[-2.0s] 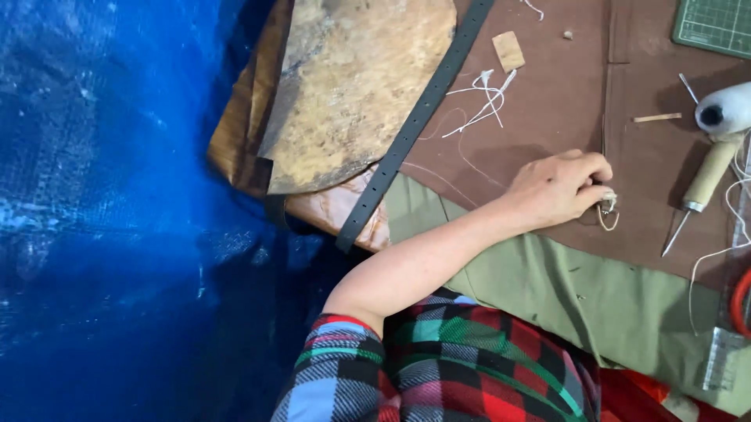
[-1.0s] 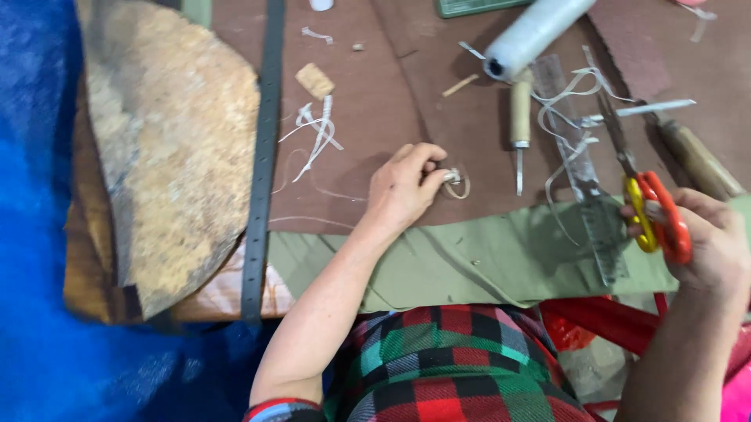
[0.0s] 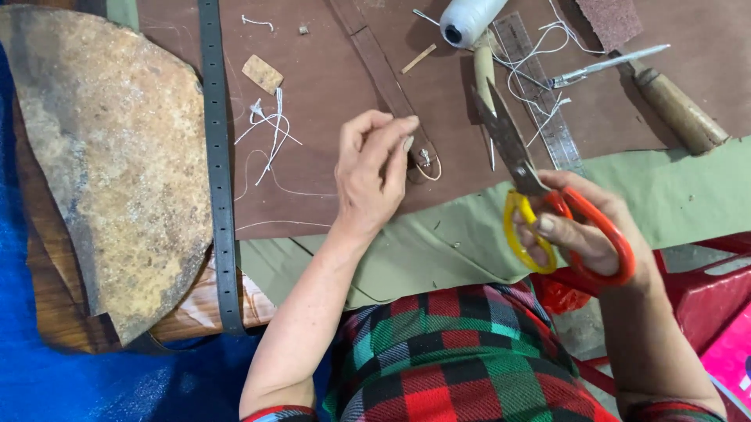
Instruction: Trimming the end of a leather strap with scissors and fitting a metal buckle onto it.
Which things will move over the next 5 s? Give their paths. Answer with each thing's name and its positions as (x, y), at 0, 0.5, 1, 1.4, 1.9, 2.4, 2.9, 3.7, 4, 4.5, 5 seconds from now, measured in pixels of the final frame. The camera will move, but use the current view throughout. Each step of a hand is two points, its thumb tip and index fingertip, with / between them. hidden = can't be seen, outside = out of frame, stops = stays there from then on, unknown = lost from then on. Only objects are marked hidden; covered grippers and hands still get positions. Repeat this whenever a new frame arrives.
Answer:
scissors with red and yellow handles: (535, 191) (479, 210) (466, 188) (465, 173) (508, 116) (491, 110) (464, 110) (450, 113) (447, 118) (443, 123) (439, 123)
left hand: (402, 140)/(411, 125) (458, 177)/(457, 152) (440, 202)/(451, 201) (439, 210)/(450, 214) (413, 143)/(414, 134) (419, 155)/(412, 153) stops
right hand: (543, 228)/(521, 183) (532, 219)/(461, 259) (525, 251)/(472, 131) (464, 203)/(441, 111) (504, 127)/(514, 114) (486, 124)/(503, 114) (472, 126)/(478, 120) (466, 133)/(468, 124) (461, 137)/(464, 131) (450, 140)/(455, 141) (442, 142)/(440, 137)

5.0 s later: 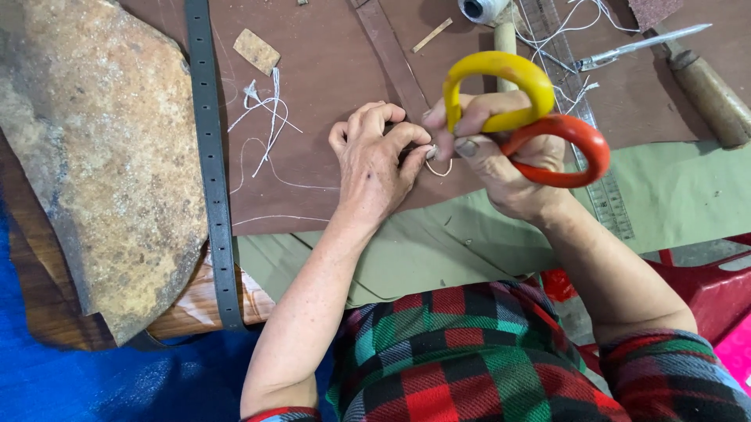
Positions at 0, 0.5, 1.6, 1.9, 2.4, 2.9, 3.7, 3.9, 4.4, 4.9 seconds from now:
scissors with red and yellow handles: (481, 131) (477, 124) (473, 147) (476, 147) (463, 135) (460, 137) (461, 139) (526, 140) (473, 277) (469, 265)
left hand: (428, 148)/(425, 146) (387, 122)/(375, 82) (546, 198)/(461, 73) (545, 202)/(455, 67) (536, 191)/(431, 51) (539, 191)/(439, 57) (501, 205)/(414, 60) (413, 165)/(411, 148) (455, 215)/(494, 229) (456, 204)/(474, 230)
right hand: (469, 141)/(466, 134) (459, 133)/(457, 131) (472, 178)/(493, 103) (676, 77)/(706, 47) (660, 89)/(668, 82) (523, 134)/(520, 120) (442, 167)/(432, 123) (489, 154)/(493, 108) (479, 284)/(470, 272) (468, 312)/(461, 254)

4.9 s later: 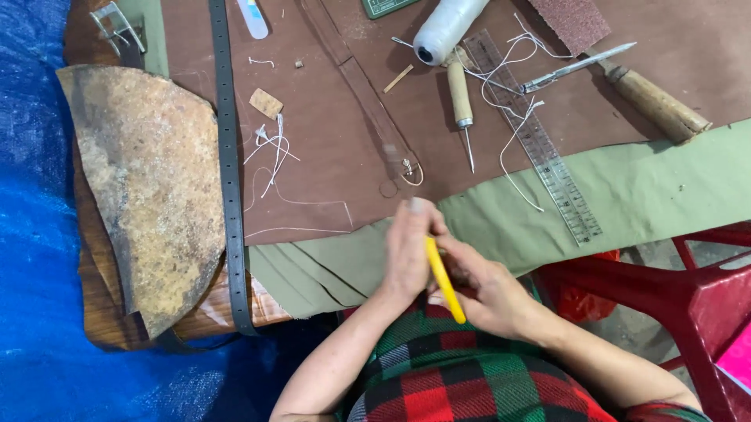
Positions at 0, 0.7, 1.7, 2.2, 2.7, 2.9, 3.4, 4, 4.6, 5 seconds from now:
scissors with red and yellow handles: (434, 252) (456, 238) (448, 248) (448, 237) (451, 234) (445, 227) stops
left hand: (417, 199)/(439, 223) (411, 156)/(390, 160) (397, 153)/(394, 156) (397, 152)/(392, 152) (402, 154)/(396, 151) (406, 156)/(400, 154) (401, 157)/(400, 162) stops
right hand: (438, 296)/(427, 243) (472, 287)/(460, 234) (457, 274)/(435, 252) (453, 258)/(439, 253) (450, 242)/(438, 256) (446, 239)/(436, 245) (433, 250)/(437, 225) (426, 266)/(436, 223) (431, 279)/(445, 216) (432, 283)/(447, 212)

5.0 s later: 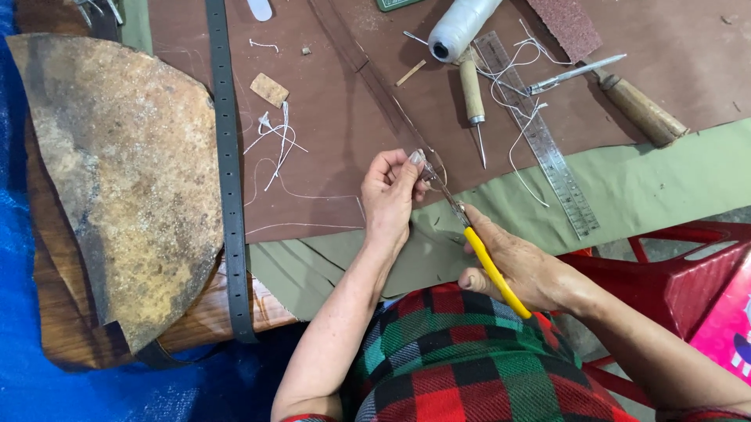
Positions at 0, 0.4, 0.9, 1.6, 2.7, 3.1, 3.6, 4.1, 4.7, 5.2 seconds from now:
right hand: (461, 279)/(463, 208) (464, 258)/(453, 215) (462, 252)/(454, 216) (463, 245)/(453, 215) (462, 236)/(457, 216) (463, 233)/(459, 216) (472, 237)/(458, 217) (459, 237)/(455, 214) (467, 233)/(458, 212) (474, 237)/(458, 214)

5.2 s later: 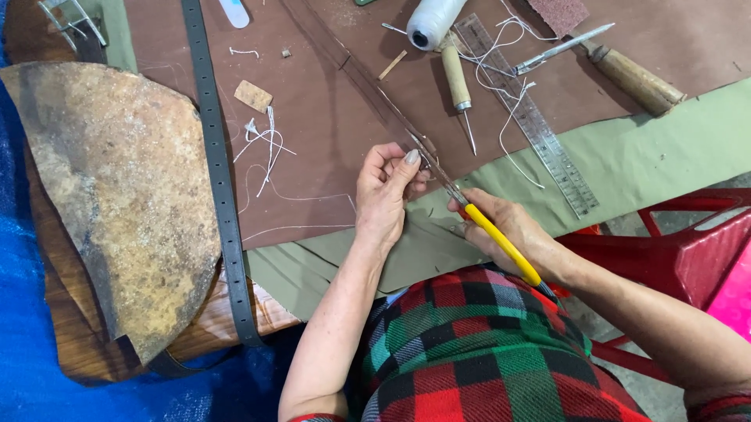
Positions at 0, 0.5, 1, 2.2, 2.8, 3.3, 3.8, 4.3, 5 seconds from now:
right hand: (466, 225)/(449, 203) (457, 227)/(449, 209) (448, 224)/(449, 204) (454, 217)/(445, 204) (458, 223)/(449, 206) (454, 227)/(447, 209) (457, 229)/(443, 204) (466, 225)/(451, 195) (464, 237)/(451, 196)

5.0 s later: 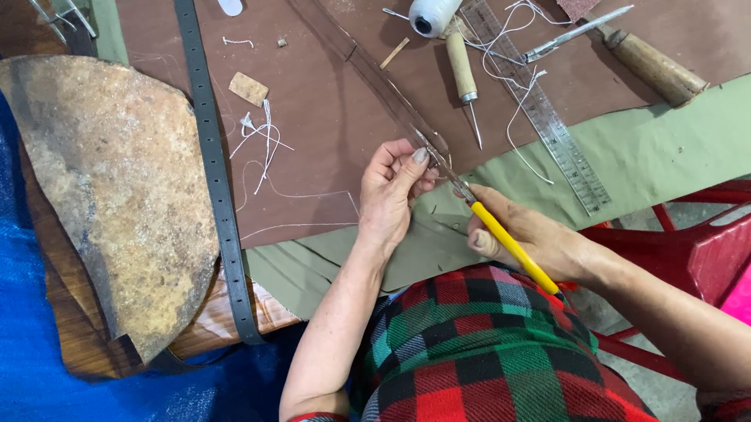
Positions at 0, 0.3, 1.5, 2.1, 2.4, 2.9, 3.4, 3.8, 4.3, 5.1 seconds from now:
scissors with red and yellow handles: (468, 197) (469, 195) (451, 196) (444, 203) (444, 204) (444, 207) (448, 202) (456, 192) (453, 191) (575, 85)
brown leather strap with metal buckle: (377, 81) (379, 82) (365, 81) (358, 85) (359, 85) (358, 87) (359, 88) (365, 76) (368, 76) (348, 51)
left hand: (423, 155)/(417, 149) (427, 155)/(419, 151) (487, 223)/(461, 176) (478, 208)/(459, 181) (477, 211)/(459, 184) (474, 211)/(459, 184) (475, 199)/(459, 174) (383, 166)/(390, 159) (416, 146)/(413, 151) (382, 119)/(388, 137)
right hand: (468, 239)/(455, 194) (462, 228)/(453, 196) (445, 232)/(432, 195) (450, 231)/(439, 216) (451, 231)/(438, 213) (455, 240)/(444, 218) (456, 232)/(439, 206) (454, 224)/(446, 202) (451, 224)/(441, 194) (565, 122)/(584, 73)

